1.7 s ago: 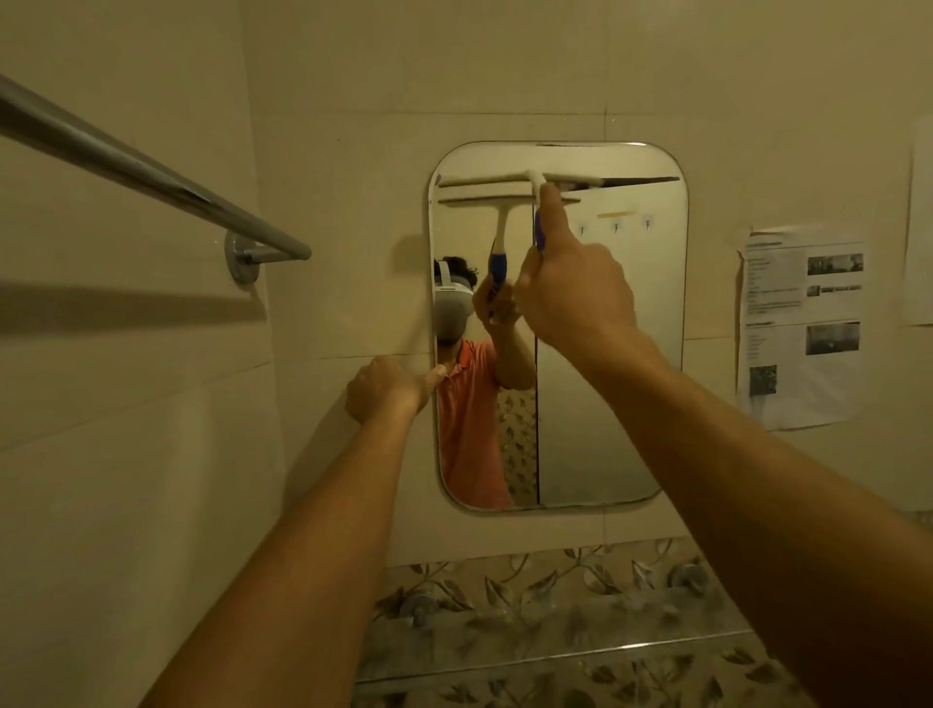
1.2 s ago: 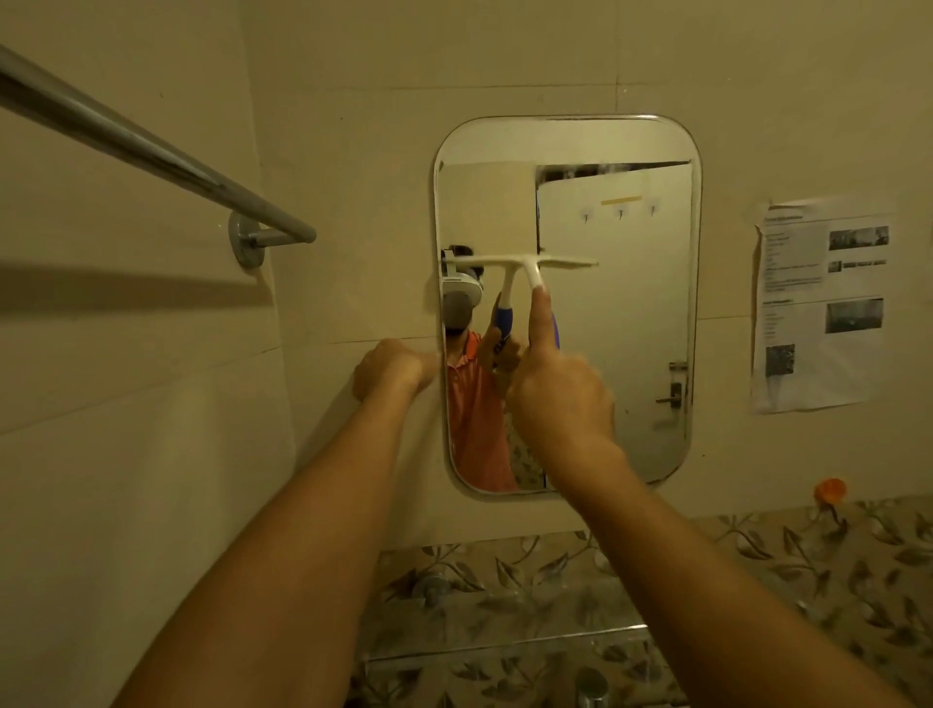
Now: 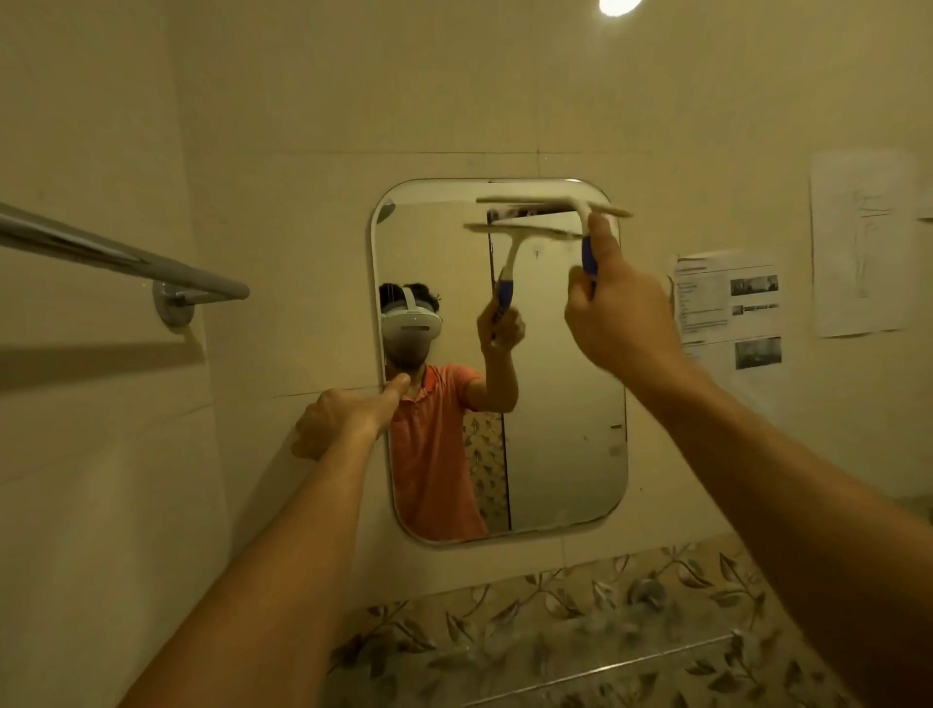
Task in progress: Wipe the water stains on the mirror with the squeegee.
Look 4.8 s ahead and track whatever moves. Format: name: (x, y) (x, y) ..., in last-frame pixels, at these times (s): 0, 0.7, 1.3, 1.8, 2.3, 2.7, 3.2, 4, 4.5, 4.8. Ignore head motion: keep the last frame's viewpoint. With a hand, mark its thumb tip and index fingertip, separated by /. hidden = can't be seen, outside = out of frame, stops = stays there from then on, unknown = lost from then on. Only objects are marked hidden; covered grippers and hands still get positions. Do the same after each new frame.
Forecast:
white squeegee with blue handle: (588, 225) (570, 308) (592, 529) (617, 364) (611, 233) (617, 350) (633, 549) (502, 217) (509, 374) (529, 481)
right hand: (577, 268)/(602, 200) (566, 364)/(587, 294) (602, 613)/(614, 529) (614, 413)/(624, 345) (606, 274)/(623, 216) (614, 412)/(636, 348) (643, 623)/(657, 550) (501, 246)/(511, 189) (512, 445)/(526, 373) (537, 574)/(548, 493)

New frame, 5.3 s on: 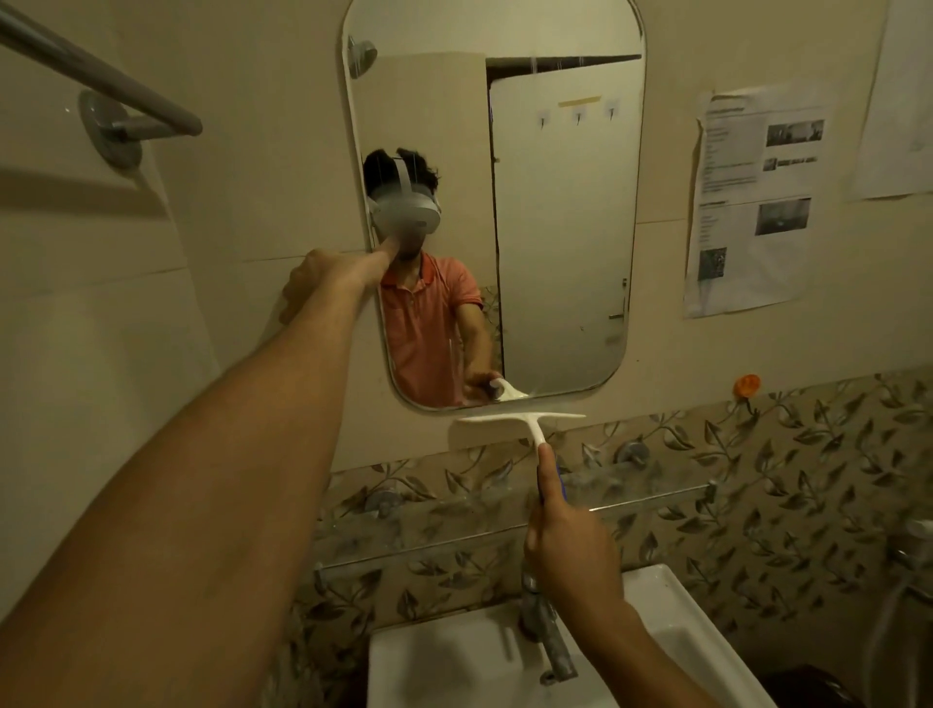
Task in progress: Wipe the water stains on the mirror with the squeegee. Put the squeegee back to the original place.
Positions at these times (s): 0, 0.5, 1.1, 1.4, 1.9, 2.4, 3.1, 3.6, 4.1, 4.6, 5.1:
white squeegee with blue handle: (538, 438) (480, 94) (442, 145) (435, 262) (448, 400) (460, 452) (535, 420) (571, 352) (698, 285) (871, 283) (920, 367)
left hand: (399, 238)/(340, 277) (375, 239)/(350, 275) (335, 227)/(329, 265) (323, 181)/(340, 267) (363, 209)/(337, 269) (351, 204)/(338, 269) (334, 224)/(332, 296) (427, 271)/(419, 331) (684, 254)/(666, 323) (859, 284)/(858, 310) (908, 383)/(913, 400)
right hand: (544, 505)/(564, 437) (466, 170)/(504, 84) (434, 243)/(461, 142) (443, 363)/(452, 275) (460, 494)/(469, 415) (467, 540)/(484, 459) (528, 489)/(560, 410) (566, 402)/(585, 330) (708, 325)/(720, 265) (889, 318)/(864, 314) outside/(923, 395)

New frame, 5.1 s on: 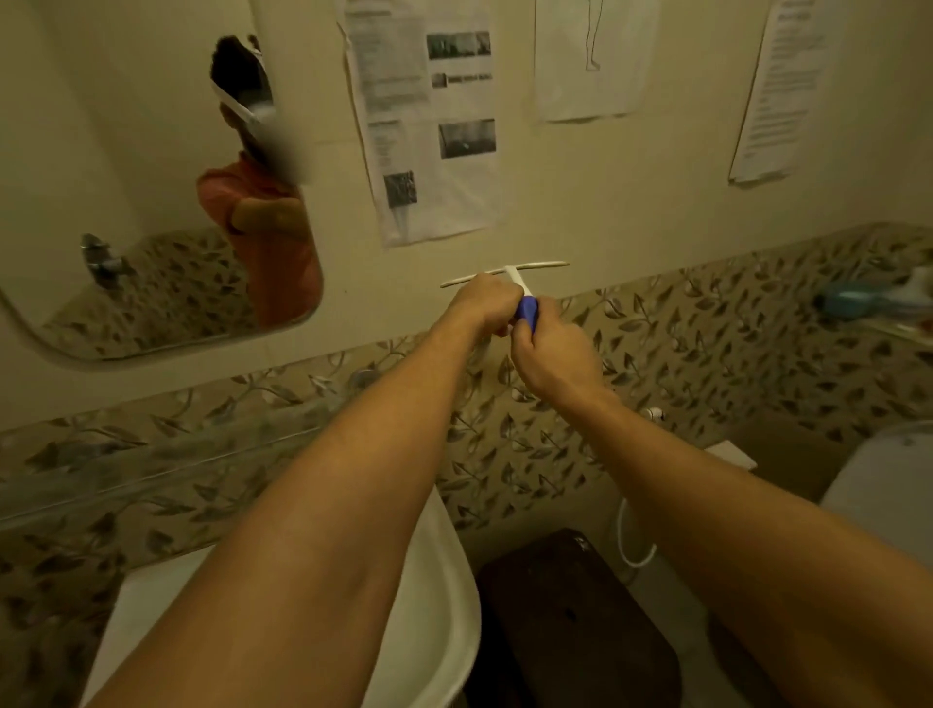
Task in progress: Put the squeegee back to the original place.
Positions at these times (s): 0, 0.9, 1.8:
white squeegee with blue handle: (522, 288) (561, 517) (558, 581)
left hand: (512, 302)/(521, 317) (562, 526)/(564, 542) (562, 592)/(560, 598)
right hand: (522, 317)/(531, 312) (565, 552)/(573, 536) (566, 615)/(574, 589)

